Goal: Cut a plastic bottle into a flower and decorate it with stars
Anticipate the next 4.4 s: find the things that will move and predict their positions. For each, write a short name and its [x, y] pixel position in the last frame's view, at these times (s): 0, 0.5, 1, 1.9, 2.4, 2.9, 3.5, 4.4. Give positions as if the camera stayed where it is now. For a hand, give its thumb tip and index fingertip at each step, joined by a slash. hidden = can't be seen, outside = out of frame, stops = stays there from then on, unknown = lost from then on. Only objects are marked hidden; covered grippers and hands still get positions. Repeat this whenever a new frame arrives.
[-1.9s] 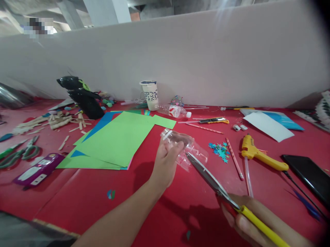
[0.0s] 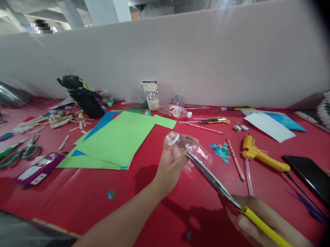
clear plastic bottle top: [189, 150] [190, 151] [189, 151] [188, 150] [188, 150] [187, 149] [184, 149] [180, 147]
large scissors with yellow and red handles: [238, 206] [238, 206] [237, 205] hidden hidden [235, 199] [227, 192] [230, 188]
left hand: [192, 150]/[189, 140] [196, 155]/[193, 143] [194, 154]/[191, 142] [191, 153]/[191, 143] [190, 154]/[191, 144] [190, 151]/[188, 142] [183, 145]/[181, 138] [175, 146]/[175, 137]

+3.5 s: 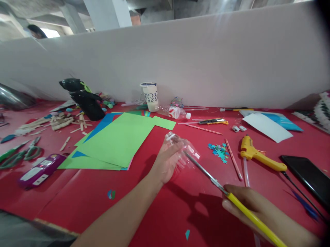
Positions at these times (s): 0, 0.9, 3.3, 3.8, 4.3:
left hand: [182, 145]/[179, 139] [174, 146]/[174, 137] [175, 140]/[176, 136] [177, 141]/[178, 135] [179, 142]/[177, 134]
right hand: [217, 203]/[235, 213] [219, 193]/[239, 209] unknown

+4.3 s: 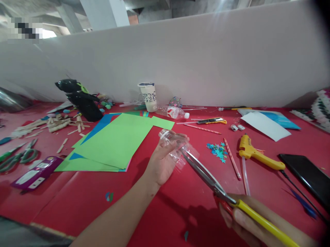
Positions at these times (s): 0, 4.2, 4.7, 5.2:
left hand: [177, 142]/[175, 134] [188, 152]/[183, 141] stops

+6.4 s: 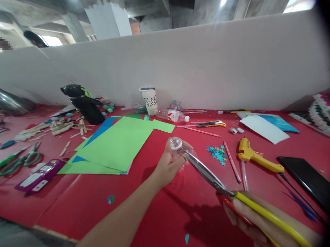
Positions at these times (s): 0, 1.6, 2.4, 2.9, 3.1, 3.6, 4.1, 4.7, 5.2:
large scissors with yellow and red handles: [230, 193] hidden [224, 192] [227, 192] [231, 186] [229, 190] [227, 193] stops
left hand: [186, 154]/[187, 147] [188, 155]/[186, 145] [176, 151]/[178, 139] [179, 147]/[178, 139] [174, 144]/[174, 136] [169, 142]/[172, 137] [171, 146]/[170, 137] [173, 147]/[170, 137] [174, 148]/[170, 137]

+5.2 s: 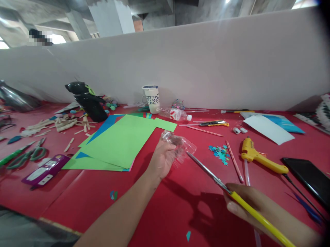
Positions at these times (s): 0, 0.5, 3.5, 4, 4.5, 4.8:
large scissors with yellow and red handles: [228, 191] [230, 190] hidden [231, 201] stops
left hand: [176, 146]/[173, 135] [175, 145]/[172, 136] [181, 142]/[178, 139] stops
right hand: [223, 205]/[233, 214] [227, 198]/[239, 215] unknown

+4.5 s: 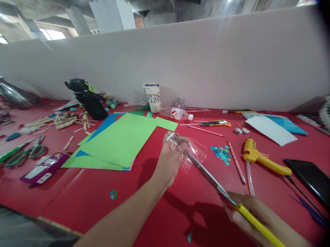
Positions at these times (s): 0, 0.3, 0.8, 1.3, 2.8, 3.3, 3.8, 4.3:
clear plastic bottle top: [186, 149] [186, 150] [188, 152] [191, 153] stops
left hand: [186, 144]/[179, 137] [185, 143]/[178, 137] [189, 147]/[180, 139] [192, 150]/[183, 139] [194, 154]/[185, 143] [194, 154]/[186, 143] [196, 154]/[188, 146] [198, 157]/[186, 144]
right hand: [226, 216]/[231, 224] [224, 215]/[235, 228] [225, 216]/[231, 224] [225, 215]/[229, 225] [228, 210]/[234, 221] [228, 209]/[234, 222] [224, 208]/[234, 224] [226, 204]/[229, 218]

